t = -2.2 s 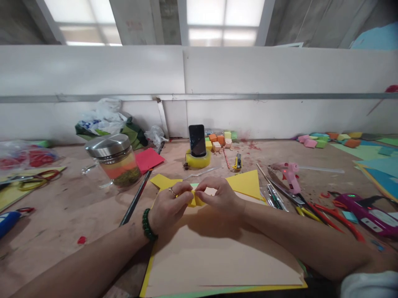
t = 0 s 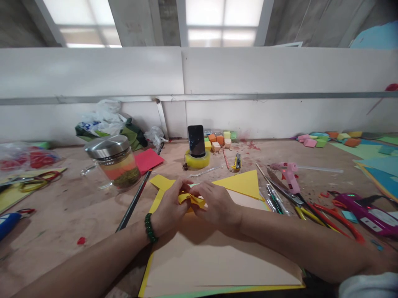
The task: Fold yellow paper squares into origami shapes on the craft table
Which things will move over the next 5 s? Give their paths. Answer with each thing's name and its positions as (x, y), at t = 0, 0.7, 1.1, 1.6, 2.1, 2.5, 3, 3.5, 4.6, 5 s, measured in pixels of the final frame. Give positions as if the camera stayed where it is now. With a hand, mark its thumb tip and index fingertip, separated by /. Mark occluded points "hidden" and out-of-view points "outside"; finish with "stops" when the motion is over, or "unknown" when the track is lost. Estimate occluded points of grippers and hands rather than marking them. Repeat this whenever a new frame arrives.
folded yellow origami paper: (193, 200) (195, 199) (192, 190) (192, 189) (196, 192) (198, 195) stops
left hand: (186, 201)/(193, 188) (196, 199)/(203, 196) (192, 190)/(195, 195) (193, 189)/(196, 192) (193, 191)/(200, 197) (195, 192)/(201, 201) (199, 195)/(204, 197) (200, 196)/(202, 201) (198, 189)/(198, 201) (200, 192)/(199, 204)
right hand: (195, 200)/(192, 198) (202, 195)/(189, 190) (202, 182)/(200, 173) (197, 184)/(197, 188) (193, 191)/(196, 192) (192, 192)/(198, 196) (193, 192)/(198, 199) (194, 193)/(195, 199) (191, 197)/(196, 198) (190, 198)/(196, 201)

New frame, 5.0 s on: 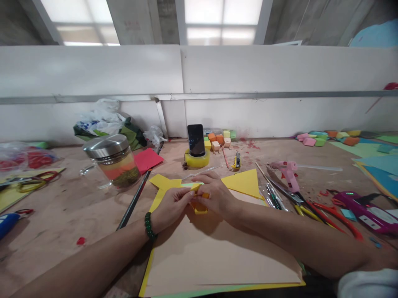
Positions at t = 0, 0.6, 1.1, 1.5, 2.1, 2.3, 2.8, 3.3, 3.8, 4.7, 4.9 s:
folded yellow origami paper: (198, 198) (198, 200) (198, 199) (197, 198) (197, 198) (197, 197) (194, 195) (194, 195) (194, 194) (193, 189) (195, 194)
left hand: (200, 191)/(199, 204) (197, 189)/(194, 204) (197, 188)/(194, 203) (197, 187)/(193, 203) (200, 194)/(198, 198) (199, 202)/(200, 197) (190, 199)/(200, 192) (189, 200)/(197, 198) (191, 194)/(194, 197) (189, 190)/(190, 192) (191, 195)/(195, 190)
right hand: (190, 197)/(196, 201) (192, 197)/(191, 201) (194, 195)/(194, 200) (193, 195)/(196, 196) (195, 193)/(196, 197) (193, 194)/(198, 197) (193, 192)/(193, 195) (193, 192)/(193, 197) (195, 192)/(191, 177) (196, 188)/(191, 185) (193, 192)/(191, 191)

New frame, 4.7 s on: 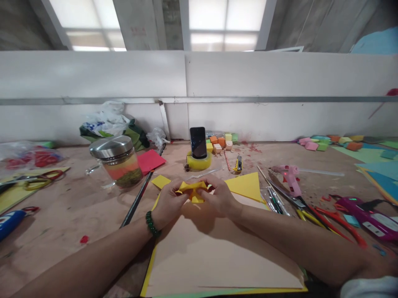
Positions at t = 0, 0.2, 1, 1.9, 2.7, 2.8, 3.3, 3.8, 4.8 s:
folded yellow origami paper: (195, 190) (196, 196) (199, 205) (191, 189) (191, 190) (190, 190) (191, 194) (186, 192) (194, 191)
left hand: (191, 191)/(191, 193) (193, 196)/(197, 191) (192, 205)/(195, 173) (186, 191)/(193, 189) (187, 190)/(192, 187) (187, 191)/(192, 189) (190, 195)/(200, 194) (182, 183)/(188, 183) (189, 190)/(195, 185)
right hand: (198, 190)/(193, 187) (195, 194)/(193, 192) (197, 201)/(188, 201) (198, 195)/(194, 189) (196, 191)/(196, 190) (197, 192)/(195, 191) (193, 194)/(195, 196) (199, 198)/(195, 191) (197, 192)/(200, 186)

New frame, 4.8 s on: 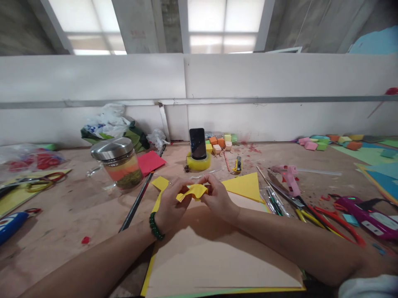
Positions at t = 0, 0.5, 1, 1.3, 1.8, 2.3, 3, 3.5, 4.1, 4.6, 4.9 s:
left hand: (189, 191)/(195, 185) (187, 191)/(187, 194) (188, 193)/(191, 196) (189, 194)/(193, 195) (186, 189)/(190, 187) (184, 190)/(189, 187) (188, 194)/(191, 198) (187, 195)/(195, 193) (186, 195)/(194, 193) (191, 195)/(196, 196) (189, 190)/(193, 190)
right hand: (197, 193)/(199, 187) (203, 194)/(204, 196) (206, 192)/(205, 192) (203, 194)/(202, 196) (196, 198)/(193, 183) (199, 195)/(194, 198) (193, 196)/(197, 196) (197, 191)/(199, 193) (195, 199)/(192, 199) (194, 194)/(193, 196) (197, 190)/(192, 187)

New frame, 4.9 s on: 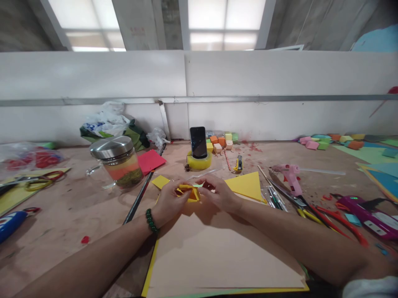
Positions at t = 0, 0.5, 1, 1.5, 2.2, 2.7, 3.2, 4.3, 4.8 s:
folded yellow origami paper: (190, 192) (192, 194) (196, 198) (197, 197) (195, 200) (194, 200) (195, 204) (194, 198) (194, 201)
left hand: (190, 189)/(194, 189) (193, 191)/(194, 192) (190, 199)/(198, 196) (197, 195)/(200, 195) (193, 202)/(197, 203) (191, 202)/(196, 207) (190, 203)/(197, 206) (192, 206)/(201, 176) (191, 212)/(199, 173)
right hand: (198, 189)/(193, 186) (197, 187)/(194, 192) (202, 196)/(200, 198) (198, 196)/(202, 197) (199, 199)/(200, 201) (198, 197)/(196, 199) (192, 196)/(195, 198) (196, 190)/(192, 192) (196, 194)/(194, 198)

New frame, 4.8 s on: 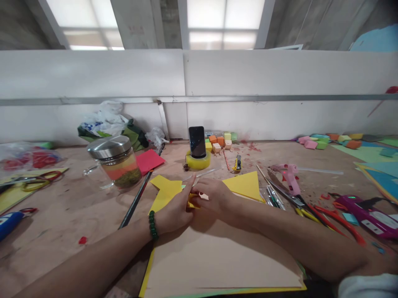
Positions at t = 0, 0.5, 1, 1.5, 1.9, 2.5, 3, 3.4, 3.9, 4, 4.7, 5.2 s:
left hand: (190, 212)/(197, 173) (191, 212)/(196, 173) (194, 211)/(199, 174) (197, 213)/(201, 178) (196, 213)/(202, 177) (193, 212)/(208, 186) (198, 202)/(200, 179) (197, 203)/(199, 178) (195, 206)/(200, 174) (193, 207)/(200, 175) (199, 211)/(208, 195) (203, 210)/(205, 198)
right hand: (194, 194)/(192, 198) (199, 194)/(194, 196) (200, 191)/(197, 196) (200, 193)/(203, 201) (201, 194)/(203, 200) (200, 195)/(202, 200) (193, 202)/(196, 208) (192, 203)/(196, 209) (191, 202)/(194, 208) (192, 201)/(195, 208) (192, 206)/(193, 213) (191, 202)/(195, 209)

